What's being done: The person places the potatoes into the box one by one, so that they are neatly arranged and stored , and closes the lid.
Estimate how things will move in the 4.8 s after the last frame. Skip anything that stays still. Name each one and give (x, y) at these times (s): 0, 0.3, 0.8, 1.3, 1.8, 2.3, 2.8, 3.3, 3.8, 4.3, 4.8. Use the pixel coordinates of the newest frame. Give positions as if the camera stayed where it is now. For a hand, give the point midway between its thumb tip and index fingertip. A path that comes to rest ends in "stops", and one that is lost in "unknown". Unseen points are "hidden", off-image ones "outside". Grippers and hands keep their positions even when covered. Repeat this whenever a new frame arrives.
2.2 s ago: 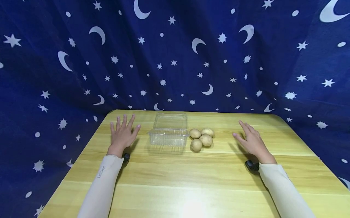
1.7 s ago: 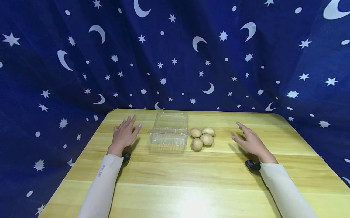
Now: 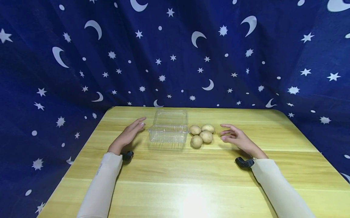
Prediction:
left hand: (146, 121) (149, 123) (150, 124) (152, 125) (154, 124) (155, 126) (155, 130) (155, 132) stops
right hand: (227, 132) (224, 134) (220, 134) (215, 137) (213, 137) (212, 138) (213, 139) (215, 139) (216, 138) stops

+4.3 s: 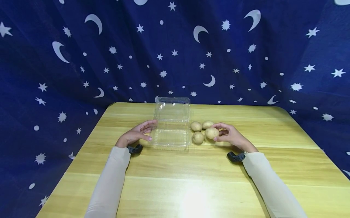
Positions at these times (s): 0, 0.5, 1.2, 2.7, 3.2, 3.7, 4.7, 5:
plump tan potato: (212, 133) (212, 131) (208, 131) (197, 133) (193, 132) (189, 130) (180, 127) (177, 128)
right hand: (218, 134) (217, 132) (214, 132) (201, 133) (198, 133) (194, 131) (185, 127) (181, 127)

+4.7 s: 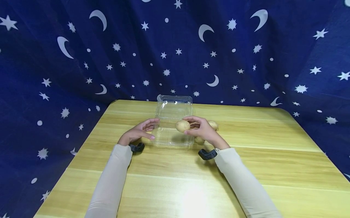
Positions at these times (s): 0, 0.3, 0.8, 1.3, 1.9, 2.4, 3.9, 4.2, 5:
plump tan potato: (183, 126) (180, 127) (174, 126) (168, 127) (165, 130) (164, 135) (162, 140) stops
right hand: (188, 126) (184, 127) (178, 126) (172, 127) (169, 130) (167, 135) (168, 130) (171, 129) (180, 128)

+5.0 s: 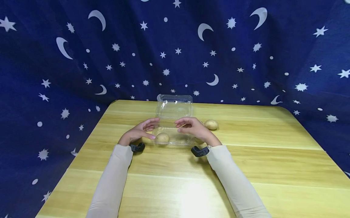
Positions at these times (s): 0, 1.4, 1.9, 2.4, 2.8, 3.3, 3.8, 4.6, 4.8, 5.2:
oblong tan potato: (211, 125) (211, 125) (211, 125) (211, 125) (212, 125) (212, 125) (212, 124) (210, 120) (207, 120) (202, 121)
right hand: (180, 127) (207, 117) (216, 116) (218, 120) (218, 123) (217, 124) (218, 124) (215, 120) (213, 120) (208, 121)

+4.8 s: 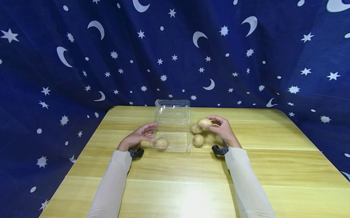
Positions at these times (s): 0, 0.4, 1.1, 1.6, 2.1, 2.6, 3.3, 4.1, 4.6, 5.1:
oblong tan potato: (205, 124) (199, 124) (189, 129) (183, 133) (178, 139) (177, 141) (177, 143) stops
right hand: (210, 123) (205, 124) (194, 129) (187, 134) (181, 139) (180, 141) (180, 143) (180, 142) (182, 136) (187, 129)

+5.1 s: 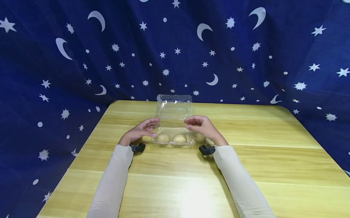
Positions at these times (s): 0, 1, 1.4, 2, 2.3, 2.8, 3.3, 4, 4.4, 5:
small round tan potato: (199, 124) (199, 124) (199, 124) (199, 125) (199, 125) (202, 120) (198, 118) (189, 121) (185, 121) (178, 123)
right hand: (190, 125) (204, 119) (204, 121) (204, 123) (204, 123) (207, 119) (202, 117) (193, 119) (189, 120) (181, 122)

